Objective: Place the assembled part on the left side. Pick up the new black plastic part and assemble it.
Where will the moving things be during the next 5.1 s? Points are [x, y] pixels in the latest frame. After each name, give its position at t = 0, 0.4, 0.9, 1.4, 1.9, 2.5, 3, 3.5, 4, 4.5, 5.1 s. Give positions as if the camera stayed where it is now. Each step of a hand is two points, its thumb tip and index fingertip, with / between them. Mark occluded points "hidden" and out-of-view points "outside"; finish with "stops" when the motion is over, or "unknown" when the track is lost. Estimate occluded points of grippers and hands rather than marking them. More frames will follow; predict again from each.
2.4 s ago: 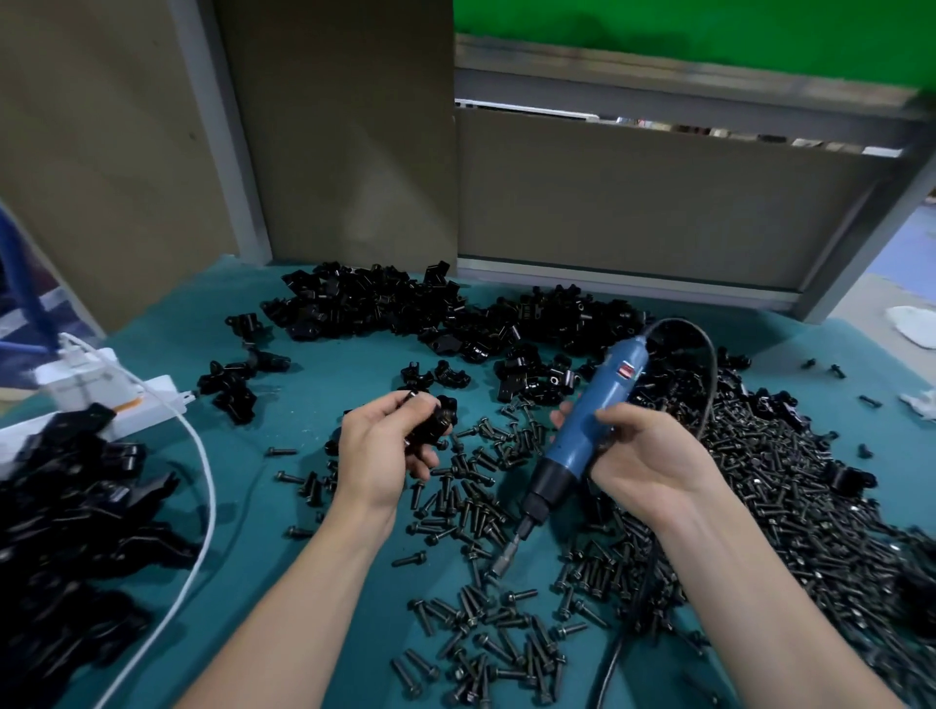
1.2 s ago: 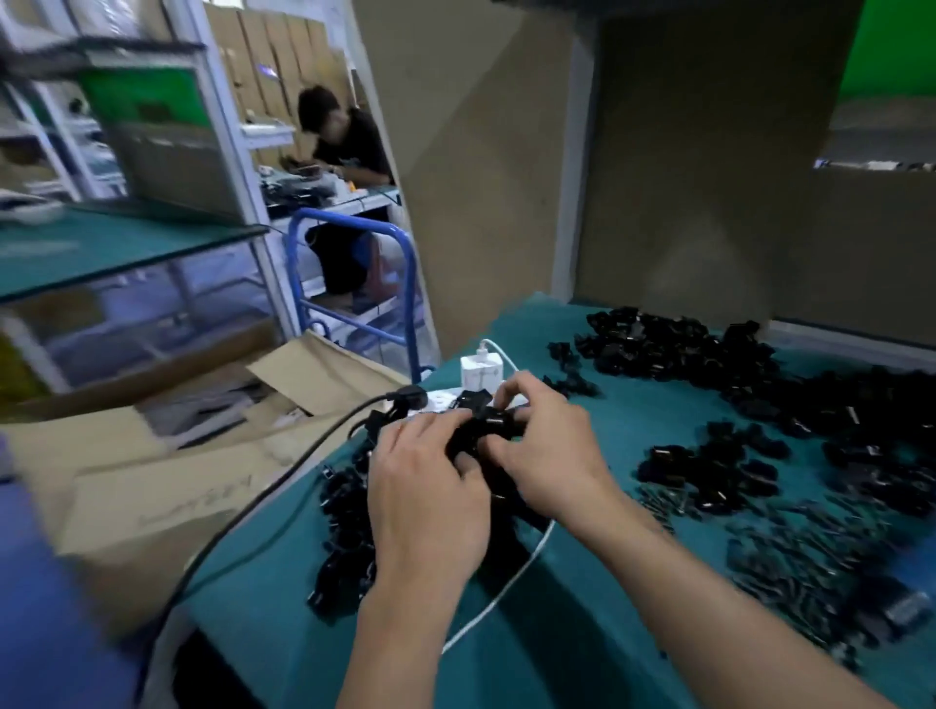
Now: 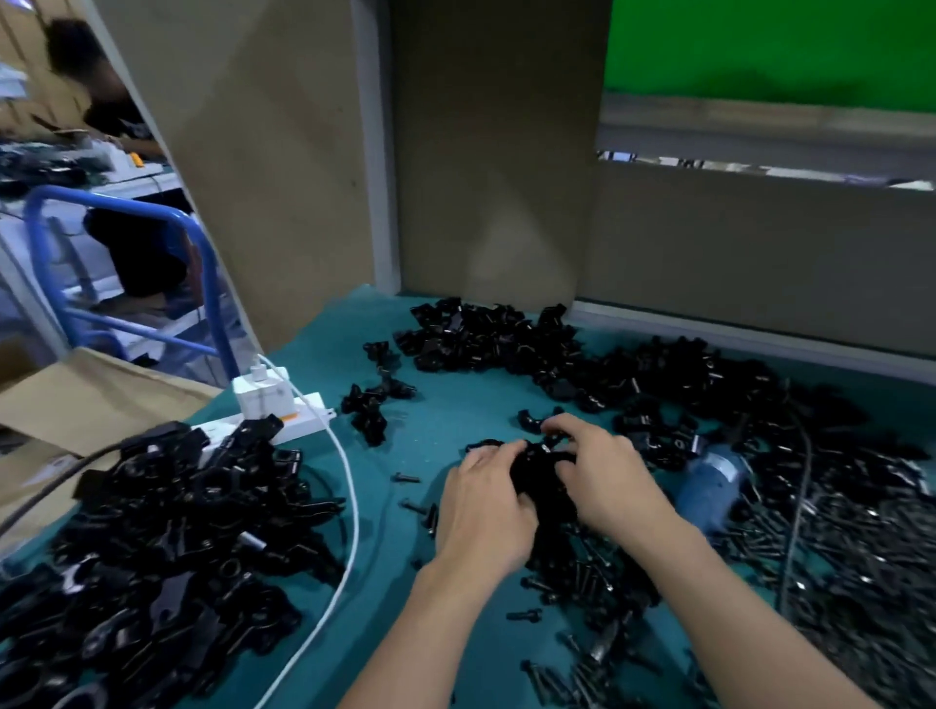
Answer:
black plastic bracket: [537, 465] [589, 468] [590, 478] [595, 470] [573, 469] [555, 470] [555, 472] [564, 476] [562, 473] [568, 479] [569, 478]
black plastic clamp cap: hidden hidden hidden hidden hidden hidden [642, 419] [619, 484] [596, 487] [596, 479] [584, 475]
left hand: [518, 485]/[518, 431] [605, 467]/[589, 424] [555, 453]/[589, 474] [597, 491]/[608, 456] [565, 470]/[589, 453] [543, 458]/[561, 441] [548, 460]/[572, 440] [571, 477]/[588, 463] [566, 479]/[585, 465] [579, 501]/[590, 496] [566, 498]/[586, 487]
right hand: [568, 466]/[537, 429] [607, 463]/[589, 451] [601, 483]/[603, 489] [616, 480]/[603, 452] [653, 468]/[624, 436] [655, 410]/[641, 396] [632, 427]/[642, 404] [643, 493]/[601, 478] [589, 516]/[602, 486] [599, 489]/[591, 459] [588, 498]/[583, 466]

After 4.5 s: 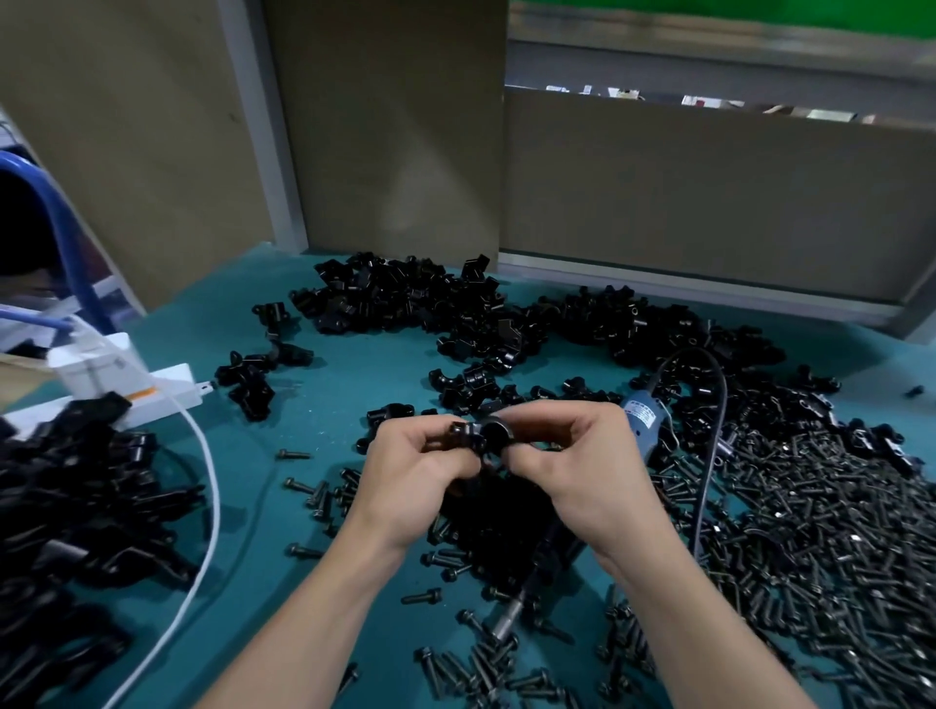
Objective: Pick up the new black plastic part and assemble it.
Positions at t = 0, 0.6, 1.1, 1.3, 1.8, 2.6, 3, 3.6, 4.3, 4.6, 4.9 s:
black plastic bracket: [467, 440] [465, 439] [466, 447] [467, 447] [490, 424] [431, 403] [427, 401] [482, 440] [479, 453] stops
black plastic clamp cap: [494, 437] [482, 434] [479, 437] [480, 436] [503, 419] [445, 400] [440, 397] [494, 433] [484, 443] stops
dark metal screw: hidden hidden hidden hidden hidden hidden hidden [512, 425] [493, 443] stops
left hand: [478, 463]/[491, 457] [464, 462]/[486, 447] [447, 506]/[473, 444] [446, 505]/[474, 444] [490, 438]/[482, 401] [437, 396]/[440, 381] [429, 393]/[433, 381] [490, 444]/[490, 406] [499, 469]/[499, 422] stops
right hand: [500, 447]/[485, 414] [487, 459]/[477, 424] [487, 472]/[480, 430] [486, 474]/[481, 429] [498, 441]/[502, 408] [502, 455]/[486, 447] [498, 507]/[478, 514] [508, 429]/[510, 424] [492, 427]/[506, 460] [499, 438]/[497, 453] [504, 441]/[496, 443]

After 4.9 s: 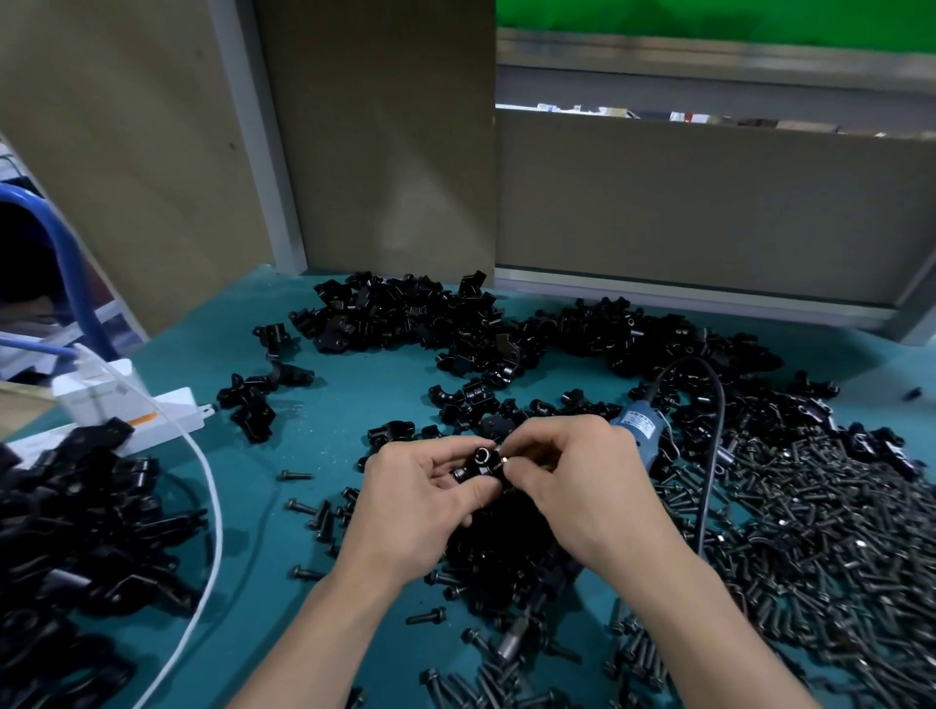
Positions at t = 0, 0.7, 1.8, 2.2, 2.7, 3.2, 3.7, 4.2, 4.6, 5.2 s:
black plastic bracket: [480, 466] [476, 465] [481, 472] [479, 471] [478, 472] [473, 471] [477, 473] [481, 460] [483, 446] [443, 454]
black plastic clamp cap: [487, 459] hidden hidden hidden hidden hidden hidden hidden [490, 440] [456, 437]
left hand: [498, 486]/[493, 440] [496, 482]/[492, 429] [507, 487]/[505, 438] [505, 486]/[506, 442] [502, 486]/[497, 442] [502, 484]/[495, 442] [501, 487]/[498, 445] [490, 476]/[482, 434] [496, 454]/[483, 408] [454, 434]/[470, 424]
right hand: [506, 456]/[497, 458] [505, 449]/[500, 473] [508, 460]/[513, 488] [499, 447]/[524, 492] [506, 453]/[506, 478] [496, 451]/[513, 485] [498, 443]/[512, 484] [495, 445]/[501, 461] [475, 473]/[480, 450] [507, 508]/[503, 486]

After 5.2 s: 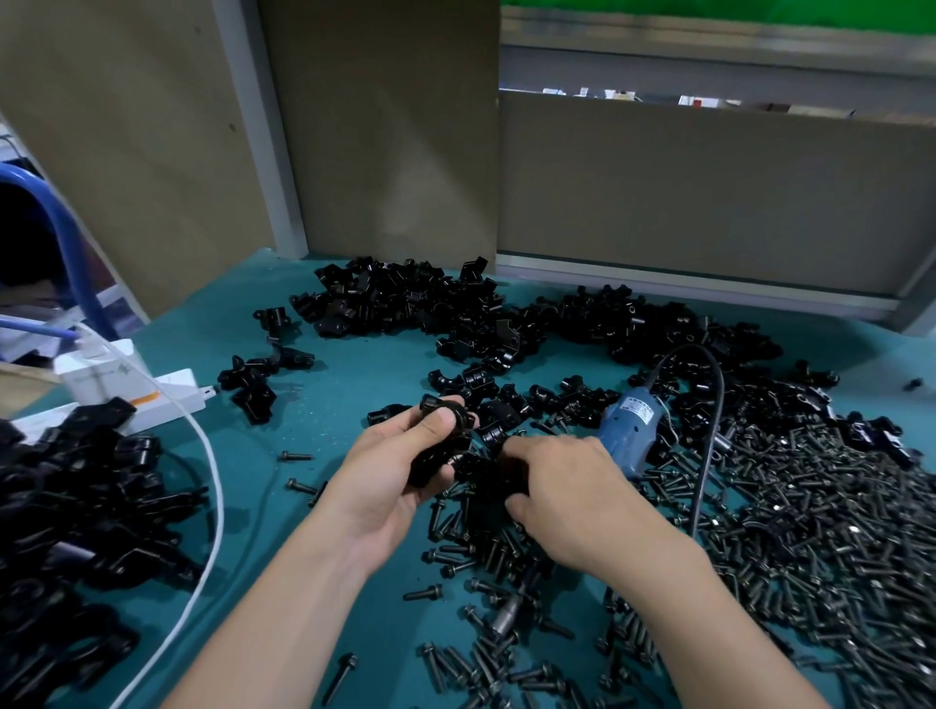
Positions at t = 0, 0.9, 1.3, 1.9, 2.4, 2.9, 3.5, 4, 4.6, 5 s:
black plastic bracket: [442, 436] [461, 437] [466, 441] [470, 444] stops
black plastic clamp cap: [455, 420] [478, 436] stops
dark metal screw: hidden [508, 422] [507, 431] [499, 434] hidden hidden hidden [499, 450] [497, 444] hidden
left hand: [453, 416]/[469, 407] [487, 463]/[484, 422] [506, 471]/[501, 430] [515, 478]/[511, 437] [517, 472]/[516, 426] [509, 482]/[511, 437] [505, 486]/[498, 401] [504, 494]/[499, 417] [505, 483]/[489, 415] [508, 481]/[502, 412]
right hand: [505, 490]/[501, 469] [512, 428]/[509, 406] [518, 415]/[510, 415] [506, 429]/[510, 458] [505, 420]/[521, 459] [506, 435]/[522, 469] [508, 463]/[520, 481] [506, 450]/[524, 483] [501, 446]/[504, 460] [503, 425]/[533, 474]

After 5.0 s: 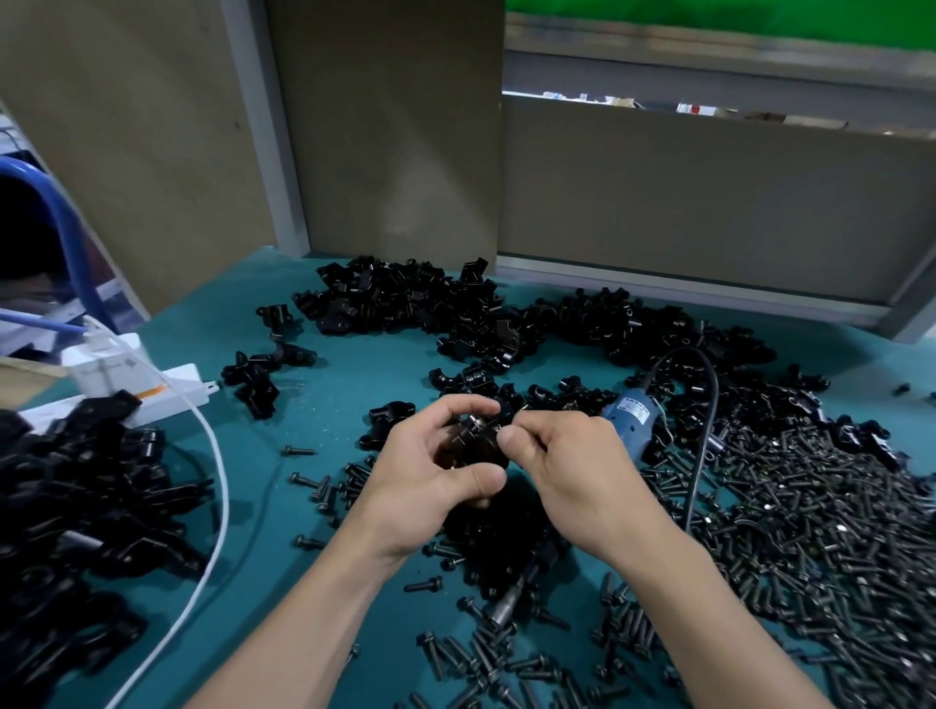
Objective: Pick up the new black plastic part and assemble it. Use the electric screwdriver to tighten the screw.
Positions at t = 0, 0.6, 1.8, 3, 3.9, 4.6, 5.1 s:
blue electric screwdriver: [626, 430] [592, 477] [685, 388] [667, 396] [669, 388] [661, 386] [704, 377]
black plastic bracket: [474, 443] [456, 432] [455, 451] [458, 457] [456, 459] [463, 468] [461, 470]
black plastic clamp cap: [481, 434] [467, 428] [465, 451] [468, 456] [465, 457] [471, 463] [465, 457]
dark metal screw: hidden hidden [490, 457] [489, 468] [484, 468] [493, 486] hidden
left hand: [507, 477]/[502, 409] [483, 441]/[482, 415] [482, 481]/[481, 464] [494, 496]/[495, 469] [490, 497]/[497, 464] [483, 496]/[495, 451] [475, 499]/[495, 467]
right hand: [503, 423]/[531, 470] [560, 461]/[604, 488] [655, 345]/[673, 352] [623, 360]/[644, 361] [614, 357]/[646, 350] [617, 351]/[643, 338] [664, 353]/[670, 330]

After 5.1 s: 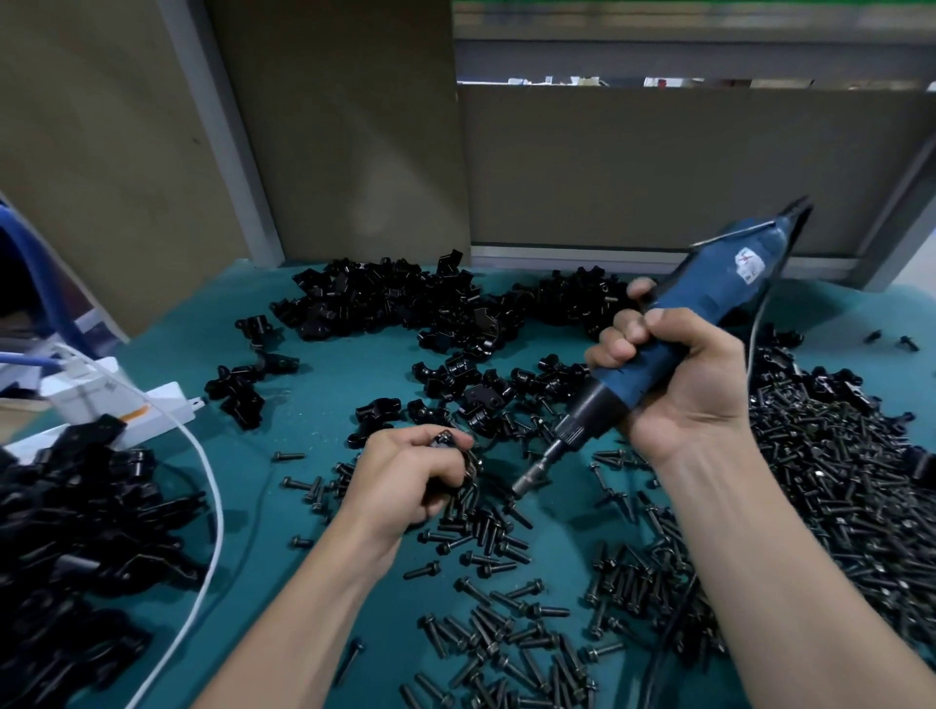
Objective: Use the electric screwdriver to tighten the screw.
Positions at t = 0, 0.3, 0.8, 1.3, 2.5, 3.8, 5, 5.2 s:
blue electric screwdriver: [665, 339] [658, 348] [636, 352] [629, 349] [633, 334] [639, 344] [575, 454] [595, 426]
black plastic bracket: [446, 456] [455, 460] [456, 458] [454, 461] [458, 465] [467, 453] [410, 418] [448, 424]
black plastic clamp cap: [449, 443] [460, 452] [462, 452] [459, 455] [463, 460] [474, 449] [417, 412] [456, 414]
dark metal screw: [445, 437] [472, 444] [463, 444] [452, 448] [457, 453] [472, 441] hidden hidden
left hand: [462, 482]/[480, 450] [484, 487]/[484, 450] [487, 481]/[485, 456] [481, 482]/[477, 455] [488, 492]/[475, 478] [497, 478]/[494, 463] [455, 406]/[433, 399] [442, 428]/[431, 407]
right hand: [629, 322]/[632, 298] [622, 311]/[645, 299] [600, 317]/[623, 306] [587, 321]/[615, 316] [580, 314]/[603, 288] [620, 305]/[623, 299] [568, 416]/[625, 400] [462, 423]/[474, 395]

